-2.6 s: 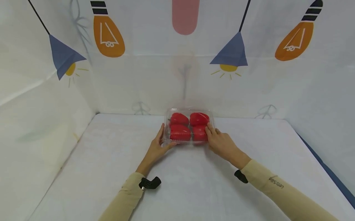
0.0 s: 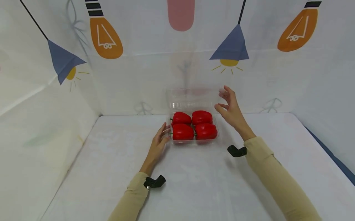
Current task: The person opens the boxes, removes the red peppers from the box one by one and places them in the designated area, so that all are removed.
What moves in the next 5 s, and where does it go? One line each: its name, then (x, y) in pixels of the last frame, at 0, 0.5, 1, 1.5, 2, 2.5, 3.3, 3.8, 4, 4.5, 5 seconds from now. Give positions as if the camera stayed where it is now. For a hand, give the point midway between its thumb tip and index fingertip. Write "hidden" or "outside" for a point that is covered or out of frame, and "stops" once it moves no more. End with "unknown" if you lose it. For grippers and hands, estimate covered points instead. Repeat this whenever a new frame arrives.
right hand: (222, 95) (218, 92) (218, 95) (220, 102) (216, 114) (208, 128) stops

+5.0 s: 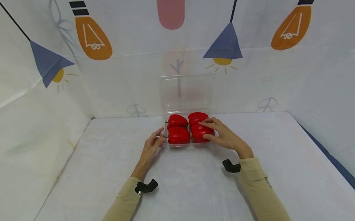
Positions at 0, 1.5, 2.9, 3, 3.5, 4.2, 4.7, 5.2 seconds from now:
red bell pepper: (203, 133) (204, 129) (213, 118) (214, 118) (216, 116) (221, 115) (223, 118) (223, 120)
right hand: (203, 131) (208, 125) (219, 116) (219, 116) (224, 113) (230, 112) (233, 115) (233, 118)

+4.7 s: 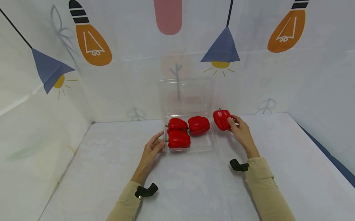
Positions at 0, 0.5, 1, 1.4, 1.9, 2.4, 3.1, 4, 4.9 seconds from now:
right hand: (232, 117) (232, 120) (235, 120) (237, 121) (238, 121) (240, 120) (242, 112) (223, 118) (207, 126)

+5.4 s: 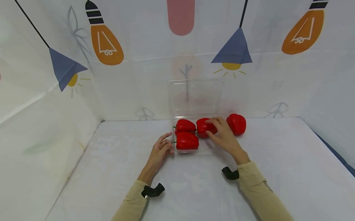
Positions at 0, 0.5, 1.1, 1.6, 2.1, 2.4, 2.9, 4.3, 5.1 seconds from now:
red bell pepper: (207, 127) (207, 127) (207, 128) (207, 128) (207, 129) (208, 129) (209, 128) (218, 123) (225, 121)
right hand: (208, 129) (203, 131) (204, 131) (203, 132) (204, 132) (205, 130) (206, 128) (220, 118) (231, 114)

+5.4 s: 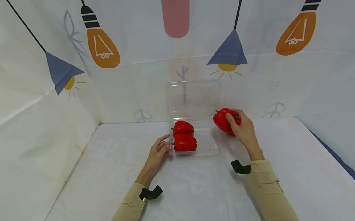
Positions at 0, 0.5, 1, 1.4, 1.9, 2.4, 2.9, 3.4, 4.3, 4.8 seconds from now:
red bell pepper: (225, 120) (231, 118) (238, 117) (243, 116) (249, 117) (253, 119) (253, 122) (252, 125) stops
right hand: (232, 113) (239, 111) (248, 110) (254, 109) (261, 110) (267, 112) (267, 116) (264, 120) stops

